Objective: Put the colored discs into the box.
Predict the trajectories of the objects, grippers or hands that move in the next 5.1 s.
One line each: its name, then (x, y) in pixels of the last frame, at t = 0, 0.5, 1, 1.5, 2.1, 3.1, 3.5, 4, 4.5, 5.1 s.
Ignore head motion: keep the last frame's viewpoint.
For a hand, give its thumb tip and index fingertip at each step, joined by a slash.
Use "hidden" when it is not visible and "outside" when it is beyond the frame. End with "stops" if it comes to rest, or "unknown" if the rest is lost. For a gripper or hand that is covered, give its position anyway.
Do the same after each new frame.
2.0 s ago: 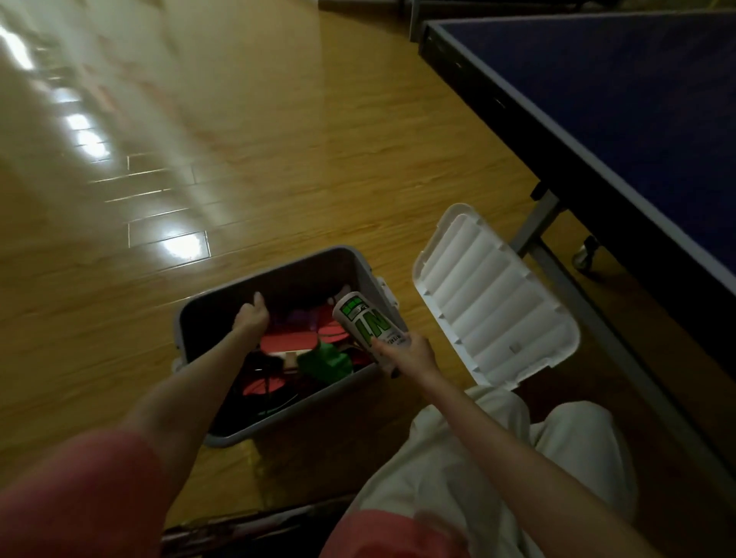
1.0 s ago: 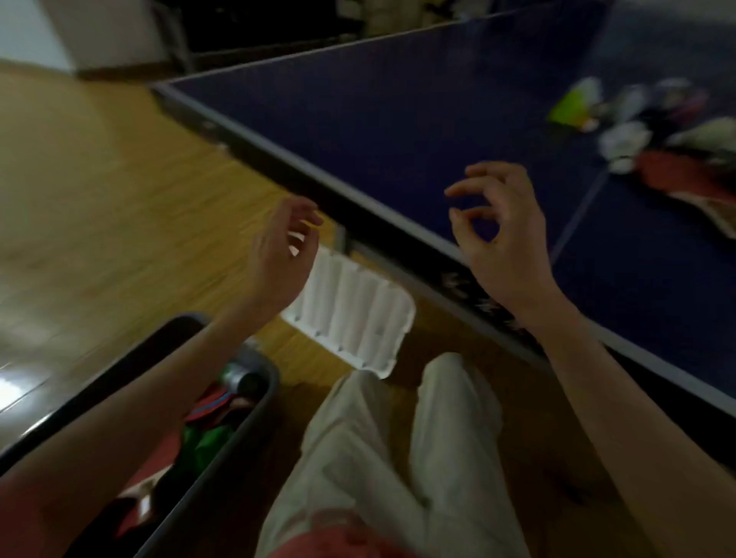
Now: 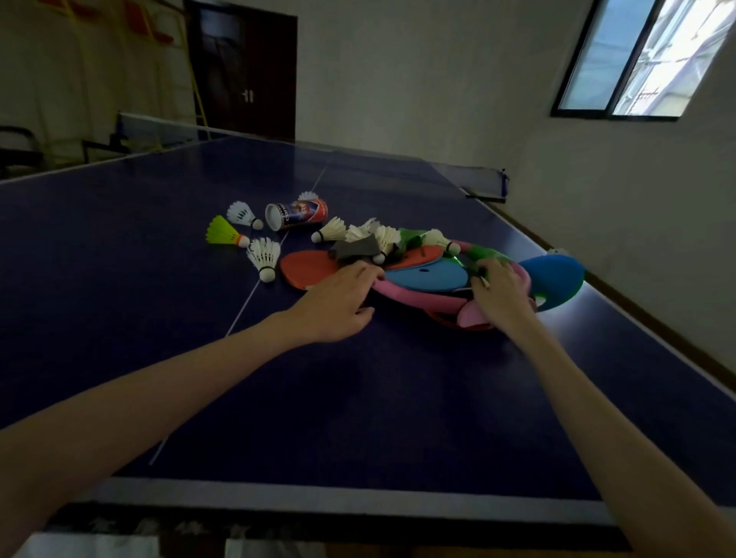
flat blue disc: (428, 276) (420, 277) (464, 243) (481, 236) (437, 246) (452, 241) (408, 243) (58, 429) outside hidden
flat red and blue disc: (414, 257) (414, 257) (424, 256) (403, 221) (443, 225) (457, 221) (407, 211) outside hidden hidden
dark grey strap: (355, 249) (355, 249) (355, 249) (355, 249) hidden (381, 230) (329, 218) outside hidden hidden
cream feather shuttlecock: (386, 240) (386, 240) (386, 240) hidden hidden (367, 210) (319, 185) outside hidden hidden
left hand: (376, 306)/(386, 272) (360, 277)/(365, 254) (409, 275)/(416, 257) (382, 215)/(382, 219) (411, 219)/(415, 216) (359, 230)/(370, 221) (300, 219)/(321, 203) outside unknown
right hand: (477, 281)/(478, 267) (426, 267)/(455, 258) (477, 212)/(482, 214) (500, 205)/(502, 199) (468, 234)/(481, 232) (473, 225)/(482, 218) (419, 218)/(430, 209) (87, 318)/(100, 295) outside outside

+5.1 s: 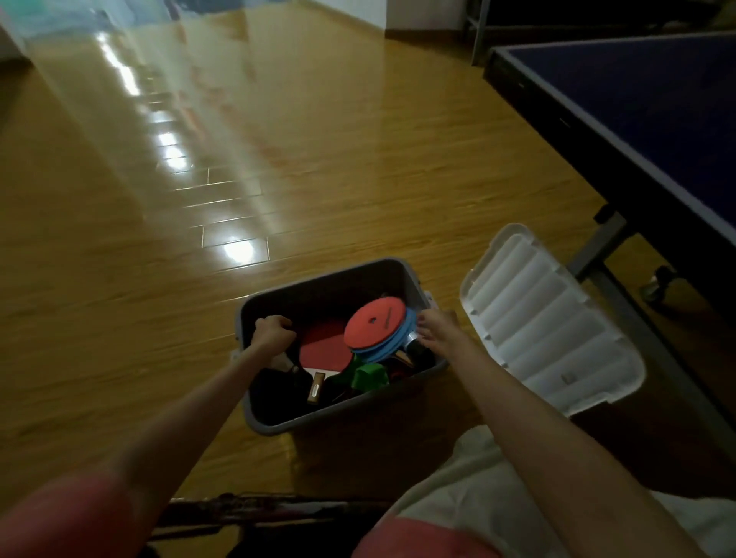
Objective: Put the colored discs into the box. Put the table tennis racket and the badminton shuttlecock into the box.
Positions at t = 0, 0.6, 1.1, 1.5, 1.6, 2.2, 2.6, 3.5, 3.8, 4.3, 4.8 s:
red table tennis racket: outside outside outside outside outside outside outside outside hidden outside (427, 305)
white feather shuttlecock: outside outside outside outside outside outside outside outside outside (534, 151) (305, 293)
yellow shuttlecock: outside outside outside outside outside outside outside outside outside (550, 179) (331, 315)
left hand: (292, 339)/(289, 327) (480, 225)/(490, 215) outside outside outside outside outside outside outside (555, 181)/(544, 172) (326, 319)/(319, 315)
right hand: (417, 320)/(418, 308) (703, 158)/(682, 169) unknown

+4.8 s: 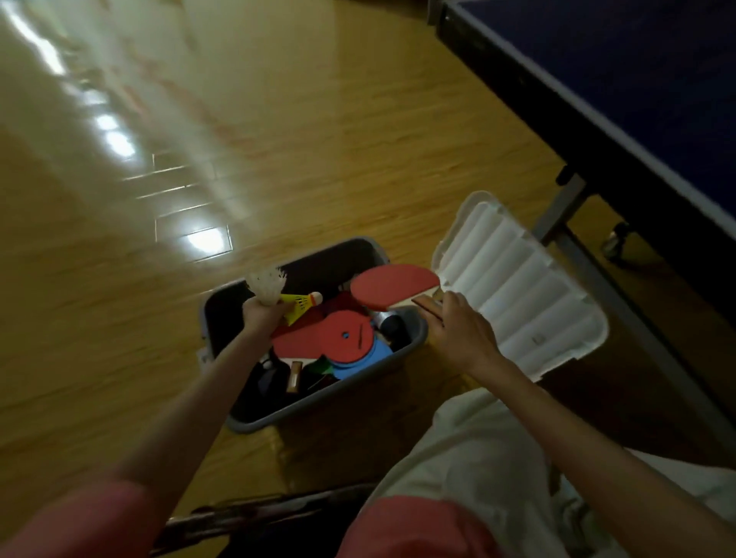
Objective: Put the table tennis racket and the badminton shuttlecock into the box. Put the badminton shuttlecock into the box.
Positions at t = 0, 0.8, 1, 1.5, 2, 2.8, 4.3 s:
red table tennis racket: (396, 286) (352, 311) stops
white feather shuttlecock: (267, 286) (264, 320) (268, 332) stops
yellow shuttlecock: (299, 305) (362, 348) stops
left hand: (293, 310)/(285, 308) (295, 330)/(301, 331) (332, 317)/(337, 318) (629, 172)/(640, 164) outside outside outside
right hand: (425, 305)/(439, 300) (399, 328)/(408, 309) (443, 325)/(445, 313) outside outside outside outside

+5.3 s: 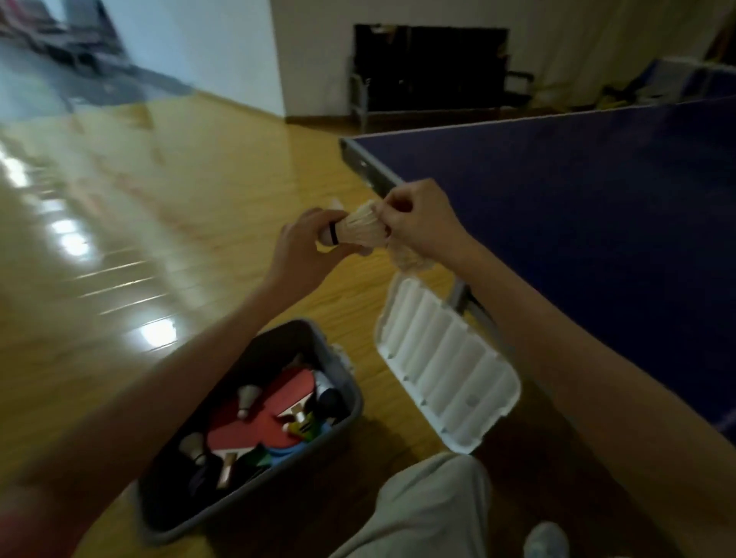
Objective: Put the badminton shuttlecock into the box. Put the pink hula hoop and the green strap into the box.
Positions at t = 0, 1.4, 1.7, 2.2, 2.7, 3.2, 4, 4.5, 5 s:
pink hoop with grip pads: outside outside outside outside outside outside (647, 310) (475, 260) (211, 336)
green strap: hidden hidden hidden hidden hidden hidden outside (642, 272) (352, 258)
left hand: (367, 248)/(349, 224) (662, 278)/(684, 245) outside outside outside outside (528, 249)/(525, 245) (357, 234)/(351, 233) (140, 325)/(127, 320)
right hand: (373, 205)/(383, 226) outside outside unknown

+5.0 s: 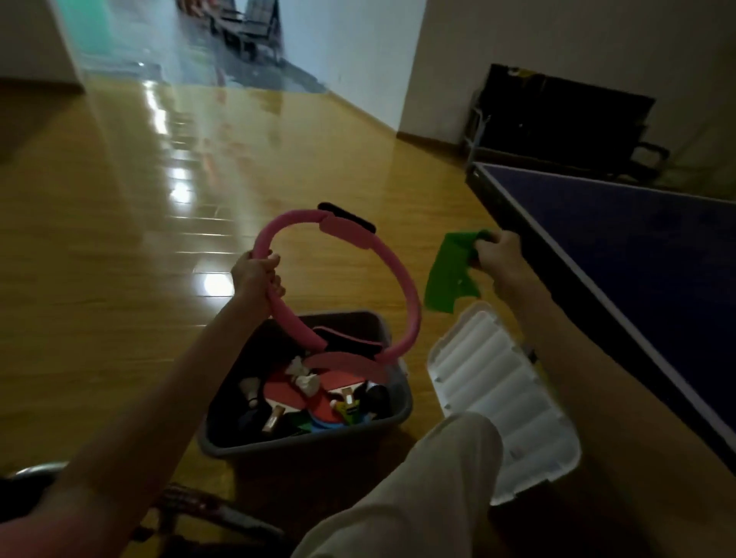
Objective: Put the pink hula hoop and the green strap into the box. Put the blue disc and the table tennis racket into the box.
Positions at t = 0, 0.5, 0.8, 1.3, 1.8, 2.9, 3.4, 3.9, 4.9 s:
pink hoop with grip pads: (337, 291) (251, 342) (286, 341) (315, 363) (320, 359) (325, 370) stops
green strap: (453, 269) (351, 357) (339, 383) stops
left hand: (279, 264)/(274, 257) (218, 314)/(205, 298) (233, 316)/(231, 309) (253, 340)/(254, 351) (273, 358)/(273, 369) (451, 261)/(457, 249) outside outside outside
right hand: (476, 248)/(467, 248) (364, 333)/(353, 322) (348, 352)/(351, 361) (372, 372)/(369, 383) (358, 370)/(354, 379) (578, 246)/(576, 247) outside unknown

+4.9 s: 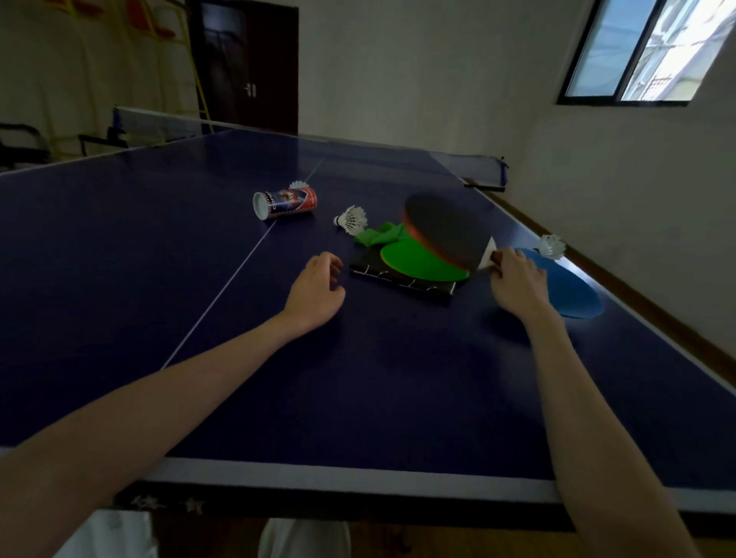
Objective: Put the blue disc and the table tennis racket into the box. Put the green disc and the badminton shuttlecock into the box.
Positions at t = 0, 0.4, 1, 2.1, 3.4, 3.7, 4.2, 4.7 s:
red and black table tennis racket: (449, 232) (579, 207) (578, 207) outside outside outside outside hidden
blue cone-shaped disc: (561, 286) (561, 286) (530, 277) outside hidden hidden hidden hidden
left hand: (339, 285)/(340, 265) (429, 285)/(426, 274) (505, 291)/(504, 286) outside unknown
right hand: (493, 266)/(498, 261) (571, 249)/(559, 264) (569, 248)/(559, 263) outside outside outside outside (278, 335)/(258, 336)

